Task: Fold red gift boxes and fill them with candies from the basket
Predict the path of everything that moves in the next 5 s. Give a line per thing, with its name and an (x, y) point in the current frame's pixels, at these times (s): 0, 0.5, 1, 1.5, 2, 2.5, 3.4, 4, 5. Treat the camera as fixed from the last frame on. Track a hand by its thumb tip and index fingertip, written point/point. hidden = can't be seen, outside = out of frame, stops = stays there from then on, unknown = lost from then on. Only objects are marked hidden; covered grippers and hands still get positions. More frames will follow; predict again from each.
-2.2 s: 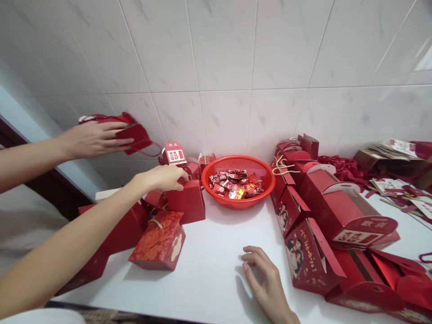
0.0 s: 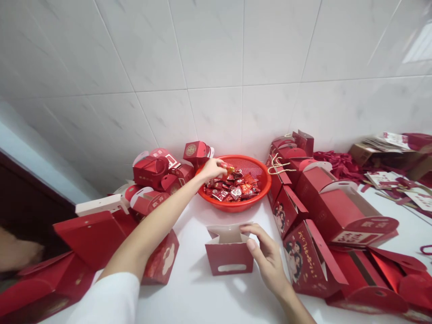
plain red gift box with handle slot: (229, 251) (229, 250) (229, 250) (229, 250) (230, 250) (229, 252) (229, 252) (228, 247) (229, 237)
handful of red wrapped candies: (228, 169) (227, 175) (232, 165) (244, 177) (244, 179) (246, 179) (240, 173) (231, 167) (237, 206)
left hand: (226, 175)/(226, 172) (230, 184)/(229, 175) (240, 172)/(235, 168) (246, 186)/(246, 180) (241, 188)/(246, 183) (245, 187)/(250, 184) (244, 179)/(242, 178) (241, 159)/(241, 162) (242, 209)/(250, 199)
right hand: (249, 240)/(240, 233) (249, 238)/(240, 233) (249, 239)/(240, 234) (248, 239)/(240, 233) (249, 240)/(241, 233) (248, 240)/(240, 234) (248, 239)/(240, 233) (247, 237)/(239, 225) (246, 222)/(251, 200)

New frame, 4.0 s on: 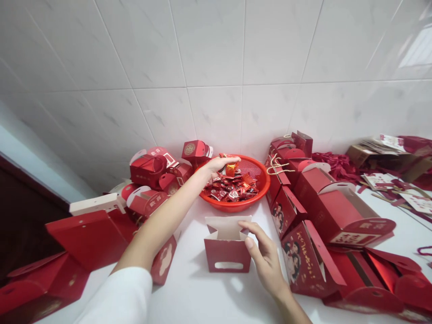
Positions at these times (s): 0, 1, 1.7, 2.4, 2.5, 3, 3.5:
plain red gift box with handle slot: (227, 248) (229, 237) stops
handful of red wrapped candies: (230, 167) (237, 206) (227, 199) hidden hidden hidden hidden
left hand: (241, 159)/(241, 162) (241, 209)/(250, 200) (240, 199)/(250, 192) (233, 205)/(239, 198) (229, 207)/(236, 195) (225, 218)/(229, 209) (224, 226)/(219, 223)
right hand: (246, 237)/(239, 225) (245, 222)/(250, 200) (244, 227)/(236, 217) (240, 228)/(237, 212) (241, 228)/(236, 212) (246, 225)/(246, 207) (244, 224)/(238, 223)

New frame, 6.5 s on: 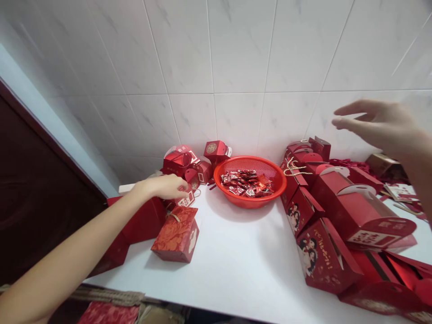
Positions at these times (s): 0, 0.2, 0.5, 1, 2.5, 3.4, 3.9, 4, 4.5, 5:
orange-red patterned gift box with rope handle: (176, 235) (176, 235) (177, 239) (247, 216) (237, 232) stops
handful of red wrapped candies: hidden hidden hidden hidden hidden (241, 171) (241, 188) (241, 187) (244, 178) (252, 187)
right hand: (331, 120)/(332, 118) (297, 171)/(288, 158) (268, 304)/(249, 267) (263, 214)/(258, 200) (245, 239)/(249, 210) stops

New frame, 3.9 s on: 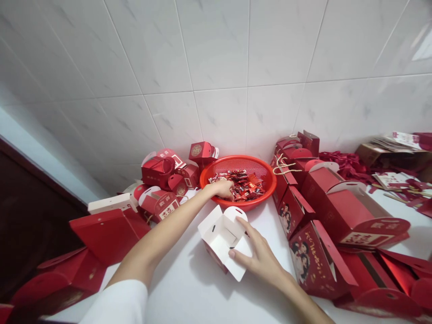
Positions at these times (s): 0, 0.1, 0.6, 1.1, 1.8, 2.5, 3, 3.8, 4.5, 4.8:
orange-red patterned gift box with rope handle: (225, 240) (225, 240) (227, 242) (227, 240) (228, 240) (231, 241) (228, 247) (225, 252) (219, 250) (218, 249)
handful of red wrapped candies: (229, 192) (230, 191) (231, 181) (241, 190) (244, 173) (252, 172) (225, 220) (224, 247) hidden hidden
left hand: (231, 201)/(232, 196) (231, 202)/(233, 195) (237, 187)/(234, 186) (240, 202)/(243, 198) (247, 180)/(243, 180) (257, 180)/(255, 181) (230, 226)/(235, 223) (217, 220)/(219, 213) (214, 259)/(213, 245) (204, 258)/(209, 239)
right hand: (232, 251)/(236, 218) (232, 251)/(237, 218) (232, 252)/(236, 218) (232, 252)/(234, 220) (231, 253)/(233, 219) (230, 254)/(235, 217) (230, 254)/(235, 215) (233, 252)/(237, 216) (232, 238)/(240, 211) (231, 238)/(230, 220)

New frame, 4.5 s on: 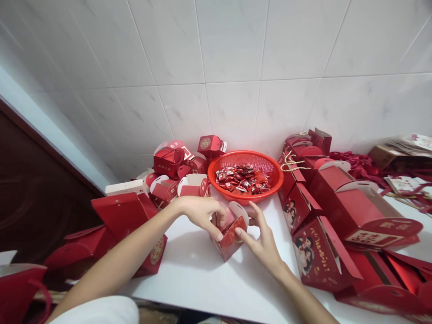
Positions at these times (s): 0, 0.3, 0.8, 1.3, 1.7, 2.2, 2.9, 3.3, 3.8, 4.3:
orange-red patterned gift box with rope handle: (229, 233) (227, 232) (226, 235) (221, 239) (220, 241) (223, 243) (232, 246) (227, 231) (235, 209) (232, 179)
left hand: (221, 244)/(220, 232) (211, 242)/(216, 226) (220, 231)/(232, 216) (221, 241)/(217, 217) (223, 244)/(223, 221) (225, 240)/(229, 225) (237, 219)/(243, 212) (238, 206)/(243, 195) (231, 162)/(231, 157) (223, 124)/(220, 120)
right hand: (238, 227)/(246, 203) (237, 227)/(236, 210) (234, 233)/(229, 223) (241, 222)/(236, 221) (241, 221)/(235, 219) (237, 226)/(238, 217) (242, 225)/(236, 213) (240, 220)/(237, 213) (267, 205)/(260, 199) (258, 211)/(256, 207)

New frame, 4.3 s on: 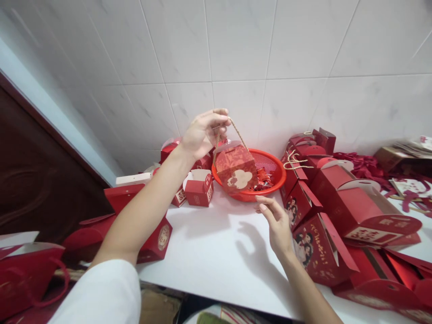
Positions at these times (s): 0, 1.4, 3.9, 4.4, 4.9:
orange-red patterned gift box with rope handle: (236, 170) (266, 171) (403, 195) hidden hidden
small red gift box with white label: (198, 188) (198, 188) (198, 188) (203, 185) (220, 198)
left hand: (229, 120)/(226, 115) (274, 126)/(275, 120) (335, 156)/(342, 158) (204, 178)/(200, 181) unknown
right hand: (260, 204)/(258, 201) (242, 216)/(241, 215) (237, 231)/(232, 221) (236, 228)/(231, 221) (245, 213)/(246, 199)

